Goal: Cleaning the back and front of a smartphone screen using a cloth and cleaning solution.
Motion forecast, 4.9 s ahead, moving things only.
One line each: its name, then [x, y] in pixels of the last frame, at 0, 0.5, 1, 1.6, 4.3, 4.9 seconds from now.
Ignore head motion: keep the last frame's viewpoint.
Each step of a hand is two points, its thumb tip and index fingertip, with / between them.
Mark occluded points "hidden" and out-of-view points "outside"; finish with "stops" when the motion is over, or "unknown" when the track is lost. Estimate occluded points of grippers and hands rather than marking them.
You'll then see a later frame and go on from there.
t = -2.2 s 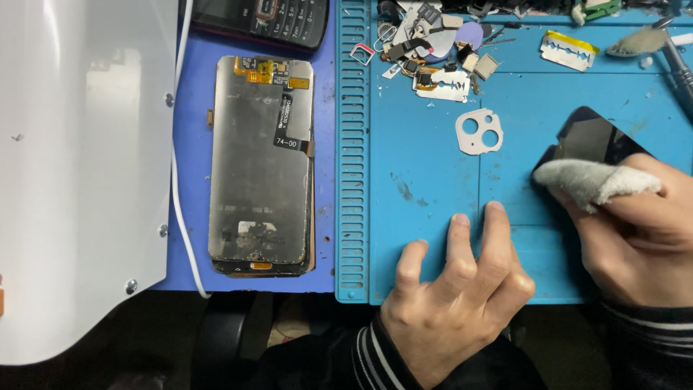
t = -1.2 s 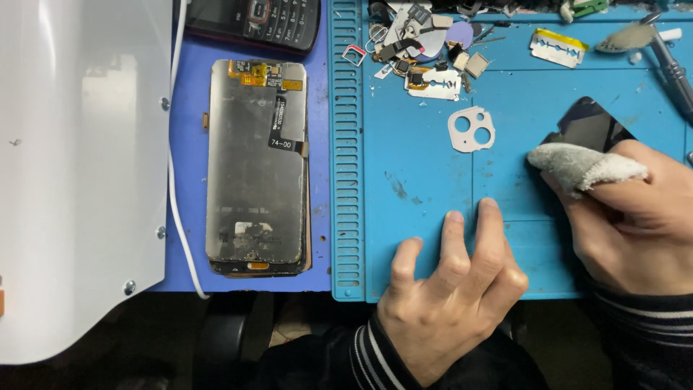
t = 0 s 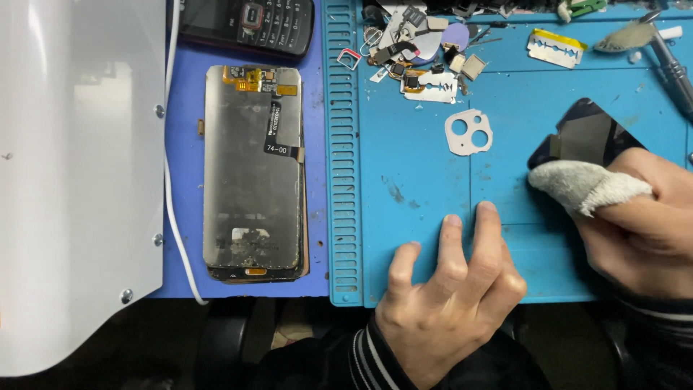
dirty white cloth: [587, 185] [595, 172] [589, 169] [586, 170] hidden outside
black glossy smartphone screen: [603, 167] [603, 167] [603, 167] [603, 167] [600, 238] [592, 232]
left hand: [498, 242]/[493, 246] [498, 244]/[493, 246] [498, 241]/[494, 249] [495, 240]/[493, 254] [629, 309]/[692, 190] [650, 332]/[638, 199]
right hand: [573, 202]/[557, 183] [573, 191]/[580, 191] [576, 189]/[565, 174] [569, 190]/[561, 173] unknown

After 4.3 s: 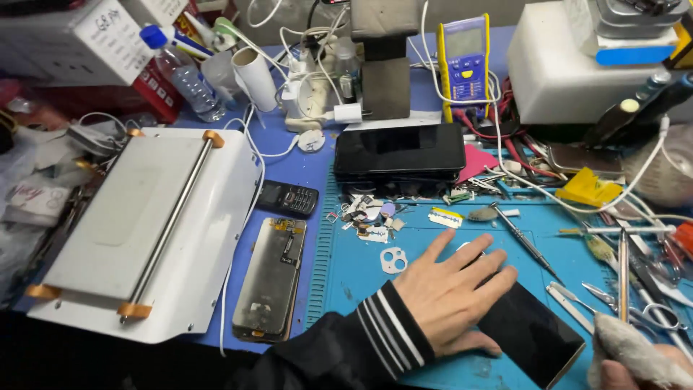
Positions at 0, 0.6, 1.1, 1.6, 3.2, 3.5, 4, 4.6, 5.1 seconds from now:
dirty white cloth: hidden [652, 338] [655, 348] outside [313, 325] [299, 323] [311, 321] [348, 352] [361, 378]
black glossy smartphone screen: [518, 322] [511, 319] [499, 309] [478, 297] stops
left hand: [501, 351]/[512, 270] [501, 358]/[480, 271] [487, 337]/[457, 268] outside [272, 299]/[325, 254] [251, 299]/[301, 241] [264, 295]/[313, 243] [290, 329]/[338, 300] [332, 347]/[370, 325]

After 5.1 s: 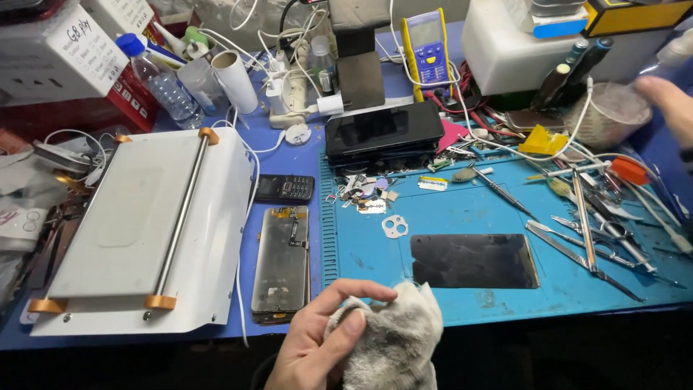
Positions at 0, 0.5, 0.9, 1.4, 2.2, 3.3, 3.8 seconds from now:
dirty white cloth: [392, 338] [453, 338] [493, 310] [463, 341] [475, 368] [500, 312] [512, 292]
left hand: [363, 318]/[389, 295] [415, 323]/[396, 255] [443, 333]/[439, 292] [449, 328]/[466, 336] [458, 329]/[433, 312] [434, 314]/[412, 295] [451, 345]/[413, 277]
right hand: [645, 83]/[639, 79] [473, 324]/[464, 318] [519, 295]/[503, 249] [554, 319]/[514, 231] [503, 357]/[480, 367] [498, 319]/[505, 325] [533, 315]/[493, 283]

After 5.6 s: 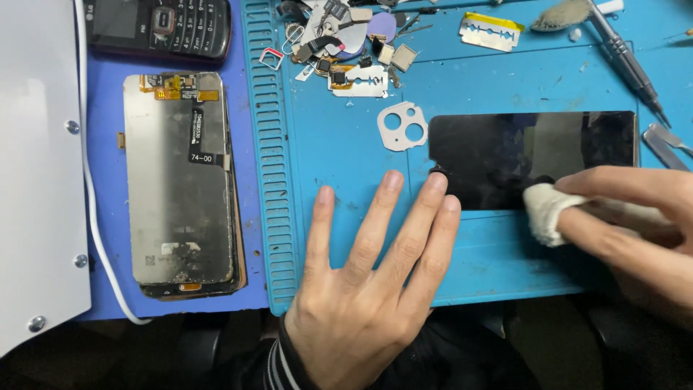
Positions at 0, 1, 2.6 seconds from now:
dirty white cloth: [552, 212] [544, 210] [512, 201]
left hand: [431, 241]/[448, 194] [440, 225]/[437, 226] [439, 231]/[445, 222]
right hand: [573, 240]/[536, 213] [560, 247]/[535, 218] [554, 216]/[506, 203]

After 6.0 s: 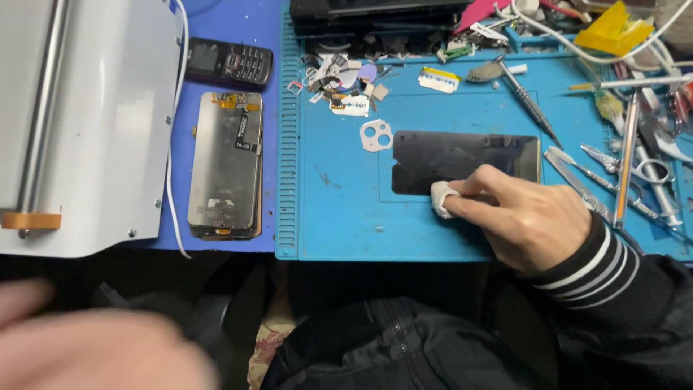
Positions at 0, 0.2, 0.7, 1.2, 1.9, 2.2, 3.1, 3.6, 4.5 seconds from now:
dirty white cloth: [444, 198] [448, 193] [429, 189] [463, 182] [424, 173] [426, 162] [402, 183] [425, 176] [446, 192]
left hand: [31, 328]/[45, 291] [431, 242]/[432, 181] [414, 214]/[405, 178] [408, 213]/[397, 180] [407, 214]/[396, 179] [407, 214]/[397, 179] [403, 213]/[388, 202] [408, 214]/[394, 187] [415, 223]/[408, 178]
right hand: [484, 207]/[449, 196] [496, 208]/[455, 188] [454, 198]/[436, 185] [497, 211]/[465, 181] [463, 195]/[441, 173] [446, 174]/[435, 160] [426, 201]/[412, 184] [443, 191]/[427, 172] [471, 214]/[455, 188]

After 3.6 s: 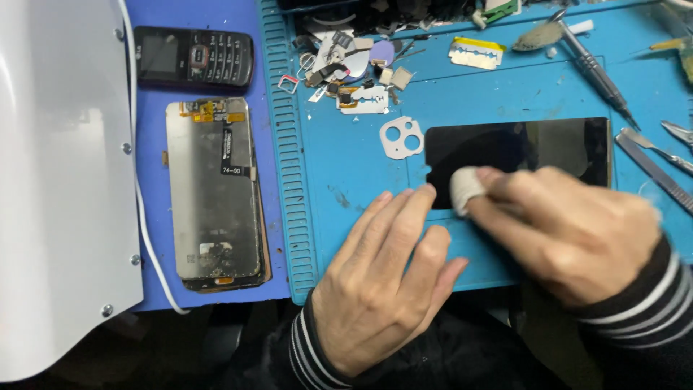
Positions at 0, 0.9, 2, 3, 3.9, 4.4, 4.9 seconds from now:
dirty white cloth: [468, 190] [497, 207] [521, 180] [517, 182] [503, 170] [507, 169] [500, 172]
left hand: [459, 254]/[442, 226] [467, 261]/[456, 208] [466, 263]/[450, 211] stops
right hand: [495, 208]/[471, 183] [533, 234]/[508, 200] [597, 220]/[528, 169] [580, 214]/[520, 174] [550, 173]/[512, 156] [553, 173]/[514, 157] [550, 179]/[504, 160]

